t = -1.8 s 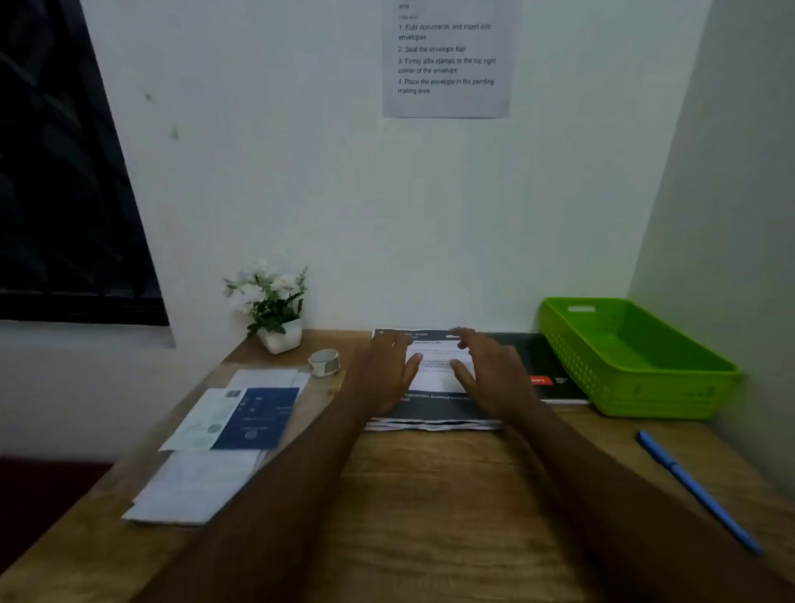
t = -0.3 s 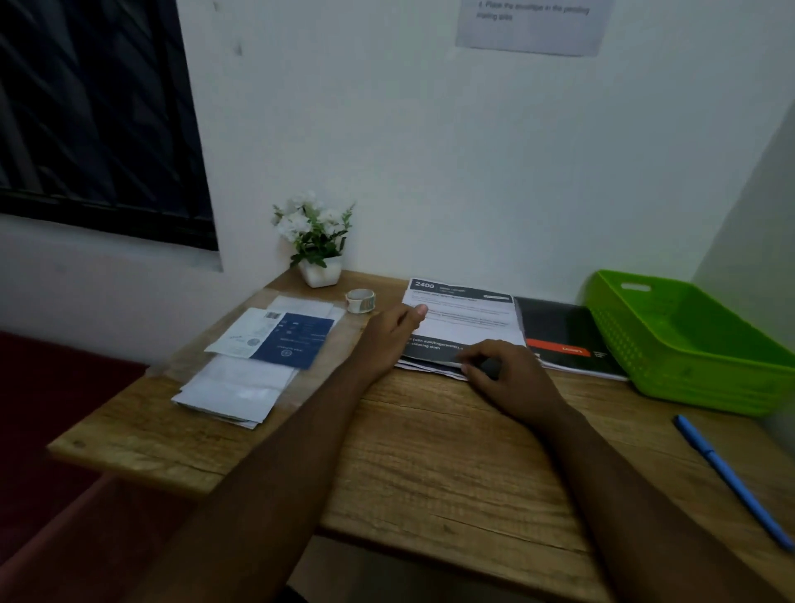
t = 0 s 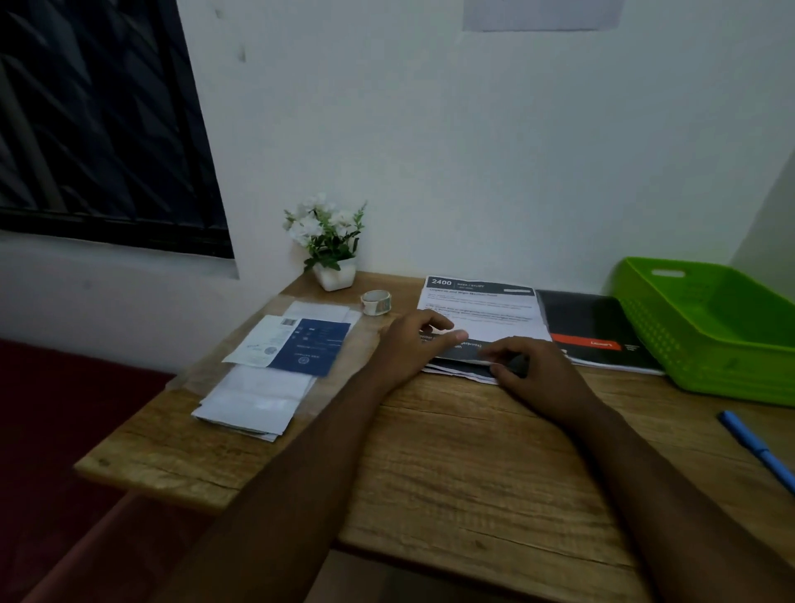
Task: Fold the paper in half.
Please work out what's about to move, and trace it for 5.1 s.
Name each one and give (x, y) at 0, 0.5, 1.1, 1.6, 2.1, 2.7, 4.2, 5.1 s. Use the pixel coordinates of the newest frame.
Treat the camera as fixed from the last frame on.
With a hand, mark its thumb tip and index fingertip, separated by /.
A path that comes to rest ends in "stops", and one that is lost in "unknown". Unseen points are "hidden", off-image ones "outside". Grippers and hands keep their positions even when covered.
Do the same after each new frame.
printed paper sheet numbered 2400: (481, 317) (476, 315) (486, 366) (499, 438) (499, 433) (496, 427) (494, 432) (495, 444)
left hand: (463, 332)/(454, 327) (470, 377)/(458, 331) (459, 408)/(455, 384) (439, 553)/(438, 508) (440, 391)/(441, 381) (447, 380)/(433, 328) (425, 366)/(430, 354) (445, 385)/(449, 372)
right hand: (489, 368)/(477, 351) (492, 354)/(485, 350) (531, 436)/(515, 412) (533, 588)/(525, 564) (560, 383)/(549, 379) (536, 364)/(542, 333) (544, 392)/(538, 364) (513, 406)/(504, 378)

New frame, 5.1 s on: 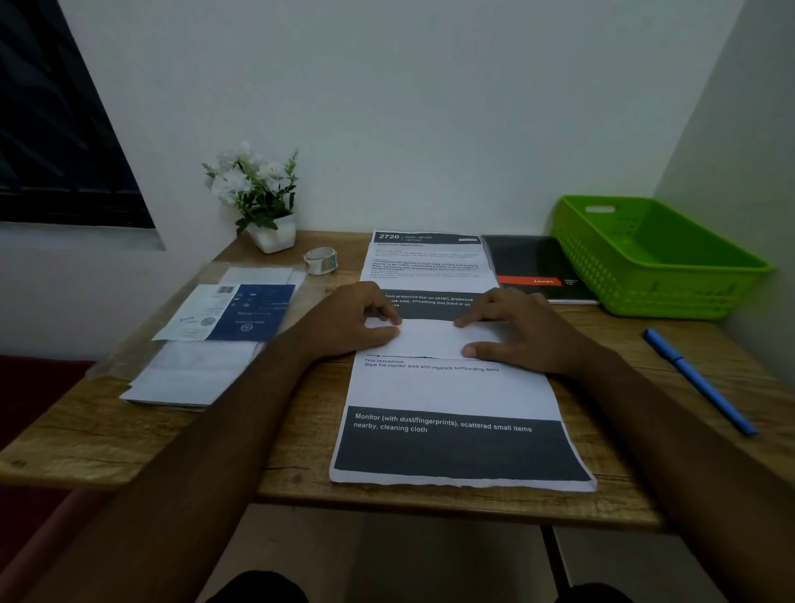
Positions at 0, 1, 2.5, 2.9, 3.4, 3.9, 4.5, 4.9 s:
printed paper sheet numbered 2400: (450, 385) (450, 378) (445, 389) (443, 389) (447, 397) (444, 351) (440, 357) (423, 358)
left hand: (398, 335)/(402, 322) (397, 340)/(394, 302) (394, 371)/(395, 335) (377, 370)/(370, 340) (383, 376)/(383, 341) (388, 340)/(376, 312) (398, 355)/(398, 344) (417, 378)/(420, 335)
right hand: (465, 347)/(455, 323) (505, 338)/(514, 310) (492, 377)/(486, 340) (512, 379)/(511, 342) (505, 374)/(491, 335) (500, 325)/(506, 316) (487, 345)/(481, 341) (425, 375)/(416, 334)

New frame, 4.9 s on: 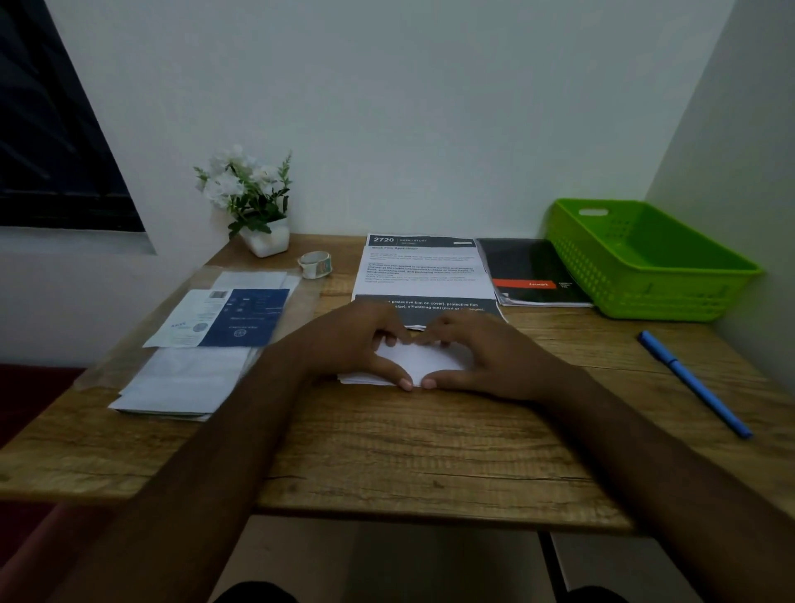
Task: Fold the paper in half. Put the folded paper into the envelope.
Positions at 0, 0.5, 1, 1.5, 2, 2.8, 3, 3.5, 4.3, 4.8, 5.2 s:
printed paper sheet numbered 2400: (420, 363) (441, 363) (435, 362) (414, 366) (435, 365) stops
white envelope: (183, 373) (183, 373) (183, 373) (183, 373) (177, 379) (173, 354) (202, 330) (347, 297) (388, 288) (391, 293) (400, 300)
left hand: (413, 383)/(416, 339) (402, 382)/(401, 331) (379, 381)/(369, 335) (207, 380)/(206, 358) (176, 383)/(173, 367) (106, 345)/(156, 334) (161, 353)/(167, 334) (336, 239)/(340, 234) (428, 330)/(414, 239) (428, 329)/(423, 243) (432, 340)/(434, 250)
right hand: (422, 380)/(412, 338) (498, 387)/(488, 340) (517, 381)/(513, 339) (349, 374)/(345, 353) (184, 419)/(191, 387) (227, 347)/(221, 344) (289, 332)/(274, 330) (459, 282)/(468, 241) (481, 270)/(465, 264) (476, 297)/(470, 279) (466, 297)/(463, 287)

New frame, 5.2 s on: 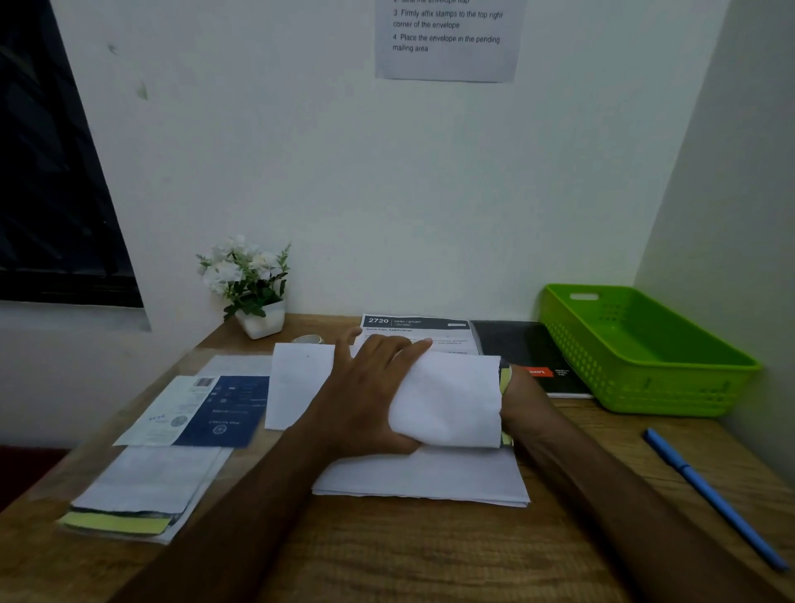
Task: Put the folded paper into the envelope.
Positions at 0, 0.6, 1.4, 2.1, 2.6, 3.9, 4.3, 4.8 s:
printed paper sheet numbered 2400: (425, 475) (425, 475) (484, 362) (484, 338) (477, 357) (475, 379) hidden hidden
white envelope: (389, 395) (356, 368) (291, 349) (290, 346) (334, 366) (357, 380) (366, 383) (371, 385)
left hand: (422, 441)/(424, 343) (390, 406)/(384, 329) (332, 375)/(319, 310) (340, 374)/(320, 308) (375, 404)/(370, 325) (402, 420)/(393, 334) (409, 422)/(400, 335) (413, 427)/(424, 336)
right hand: (458, 390)/(455, 379) (480, 363)/(478, 382) (556, 336)/(552, 331) (551, 339)/(562, 330) (531, 349)/(537, 342) (482, 377)/(481, 363) (474, 384)/(477, 366) (488, 362)/(468, 364)

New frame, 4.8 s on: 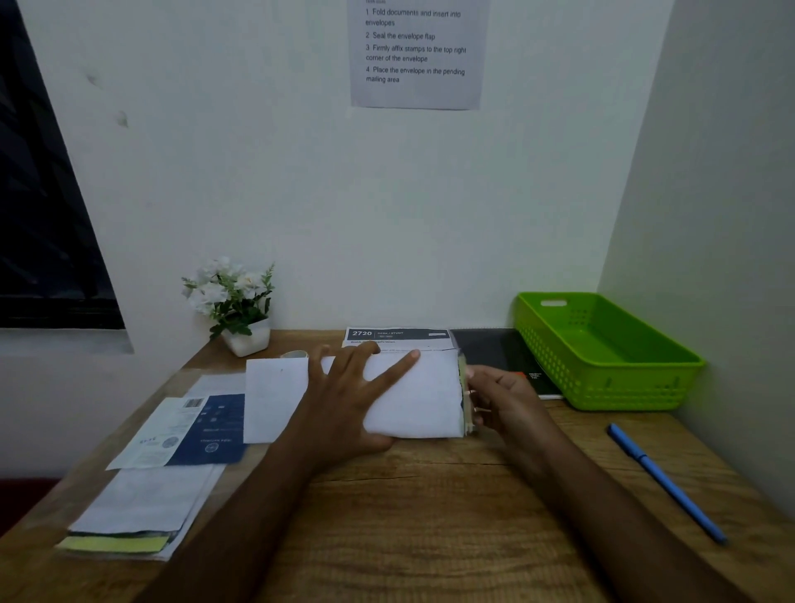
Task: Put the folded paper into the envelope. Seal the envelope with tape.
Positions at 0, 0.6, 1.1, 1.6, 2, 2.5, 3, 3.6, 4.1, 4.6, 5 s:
white envelope: (356, 397) (343, 406) (333, 386) (419, 318) (422, 340) (438, 386) (422, 480) stops
small tape roll: (294, 356) (294, 356) (294, 356) (294, 356) (294, 356) (294, 356) (294, 356) (294, 356) (294, 366) (314, 358) (407, 396)
left hand: (398, 435)/(404, 349) (416, 444)/(433, 361) (415, 418)/(419, 342) (430, 382)/(419, 338) (352, 352)/(361, 341) (338, 380)/(343, 357) (317, 455)/(322, 435) (324, 440)/(315, 427) (296, 385)/(289, 354) (323, 361)/(314, 361) (404, 404)/(396, 404)
right hand: (464, 371)/(447, 373) (452, 383)/(453, 374) (437, 404)/(430, 371) (425, 401)/(421, 353) (455, 370)/(455, 340) (524, 367)/(523, 349) (507, 454)/(509, 446) (508, 417)/(510, 430) (471, 411)/(472, 423) (460, 409)/(462, 421) (455, 394)/(447, 368)

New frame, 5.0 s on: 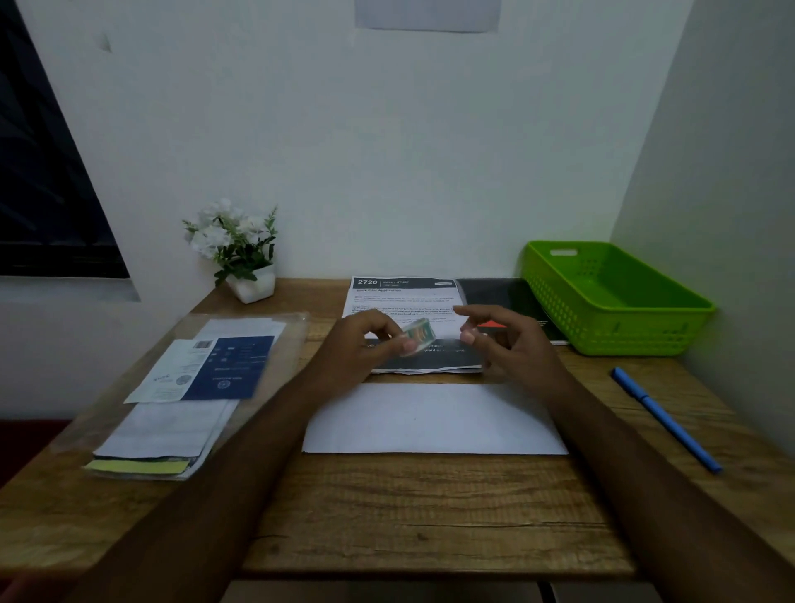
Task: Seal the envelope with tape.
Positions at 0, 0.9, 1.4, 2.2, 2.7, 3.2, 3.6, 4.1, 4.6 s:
small tape roll: (416, 336) (415, 347) (415, 346) (419, 337) (385, 318) (303, 312) stops
left hand: (413, 344)/(404, 345) (432, 375)/(413, 336) (439, 369)/(421, 330) (428, 352)/(425, 316) (391, 330)/(384, 288) (311, 320)/(300, 292) (296, 314)/(290, 302) (439, 341)/(431, 340) (437, 351)/(439, 351)
right hand: (463, 335)/(455, 311) (434, 354)/(432, 332) (436, 349)/(438, 343) (459, 327)/(457, 329) (467, 316)/(466, 318) (460, 320)/(460, 321) (456, 333)/(445, 331) (441, 346)/(445, 326) (455, 327)/(450, 330)

